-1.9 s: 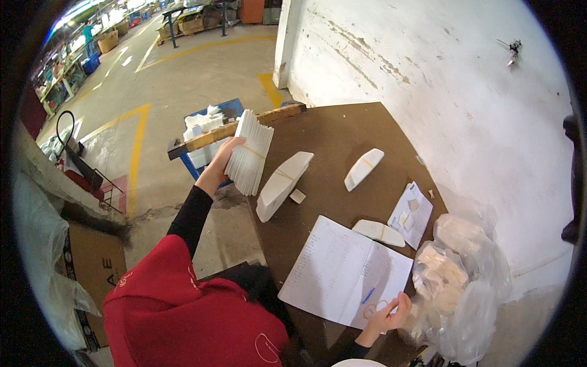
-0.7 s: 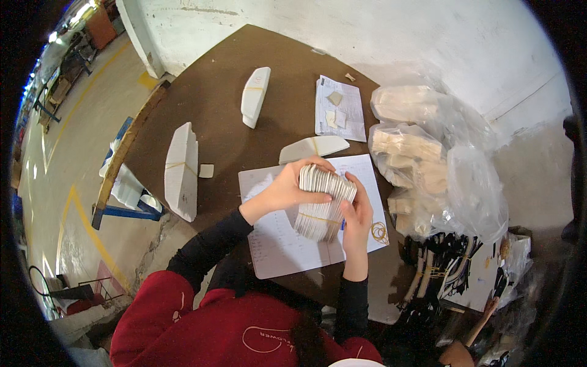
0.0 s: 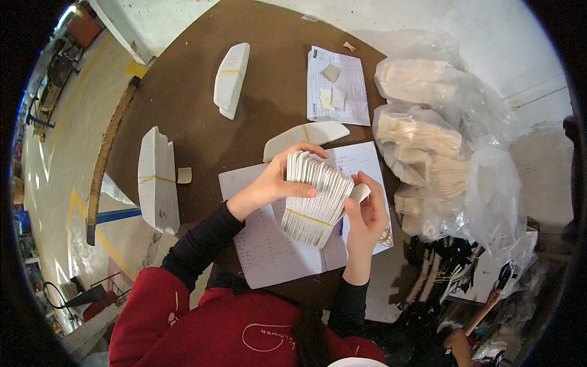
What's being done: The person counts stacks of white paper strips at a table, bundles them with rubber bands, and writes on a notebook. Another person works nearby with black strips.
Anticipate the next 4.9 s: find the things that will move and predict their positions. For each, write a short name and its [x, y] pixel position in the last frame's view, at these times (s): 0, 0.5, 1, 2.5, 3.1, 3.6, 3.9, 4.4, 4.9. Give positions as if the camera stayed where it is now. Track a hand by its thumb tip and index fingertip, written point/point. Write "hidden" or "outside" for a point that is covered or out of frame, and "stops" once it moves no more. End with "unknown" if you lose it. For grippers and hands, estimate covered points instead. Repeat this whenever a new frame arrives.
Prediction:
thick rubber-banded stack of white paper strips: [314, 203] [313, 203] [313, 205] [308, 213] stops
left hand: [317, 194]/[324, 156] [313, 197]/[321, 163] [311, 199]/[321, 164] [295, 212]/[326, 183] [290, 205]/[317, 178] [288, 206]/[320, 179] stops
right hand: [343, 199]/[359, 175] [343, 206]/[360, 181] [340, 208]/[354, 185] [348, 203]/[360, 187] [350, 204]/[353, 184] [339, 203]/[362, 191] [341, 202]/[362, 192] [350, 202]/[347, 189] [352, 201]/[350, 189]

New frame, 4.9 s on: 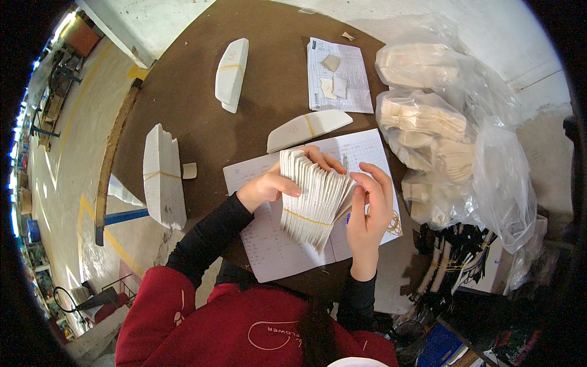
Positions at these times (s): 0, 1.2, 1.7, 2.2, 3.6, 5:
right hand: [358, 188]/[354, 176] [349, 195]/[353, 185] [342, 199]/[356, 189] [345, 193]/[351, 190] [345, 193]/[352, 178] [343, 191]/[351, 183]

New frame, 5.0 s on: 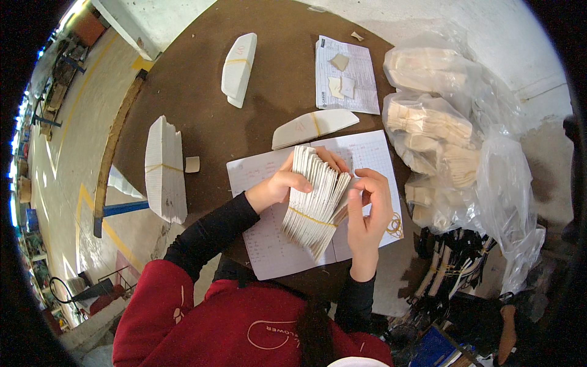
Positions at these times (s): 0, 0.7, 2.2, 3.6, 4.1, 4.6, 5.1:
left hand: [306, 190]/[336, 172] [306, 193]/[338, 172] [320, 193]/[343, 174] [314, 194]/[337, 176] stops

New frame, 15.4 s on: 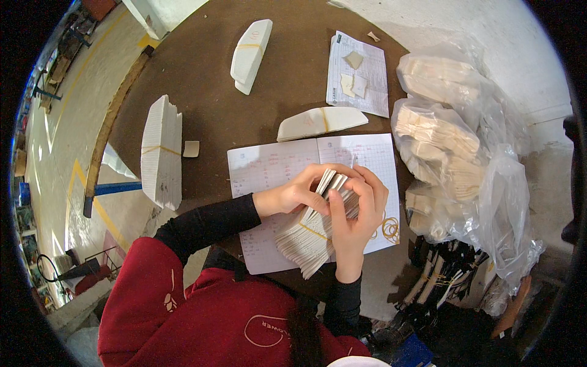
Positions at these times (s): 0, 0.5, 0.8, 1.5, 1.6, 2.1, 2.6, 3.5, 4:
thin rubber-banded stack of white paper strips: [323, 121] [323, 121] [323, 121] [323, 121] [323, 121] [323, 121] [323, 121] [323, 121] [332, 112]
left hand: [327, 215]/[359, 181] [330, 219]/[360, 181] [330, 223]/[359, 183] [332, 226]/[359, 184] [333, 226]/[359, 185] [329, 228]/[359, 183] [332, 226]/[362, 182] [323, 138]/[330, 114] [320, 128]/[315, 101]
right hand: [332, 191]/[346, 185] [345, 191]/[351, 186] [341, 191]/[350, 185] [336, 194]/[350, 185] [337, 194]/[351, 185] [338, 193]/[354, 182] [337, 194]/[345, 175] [340, 187]/[351, 167] [364, 188]/[377, 171]

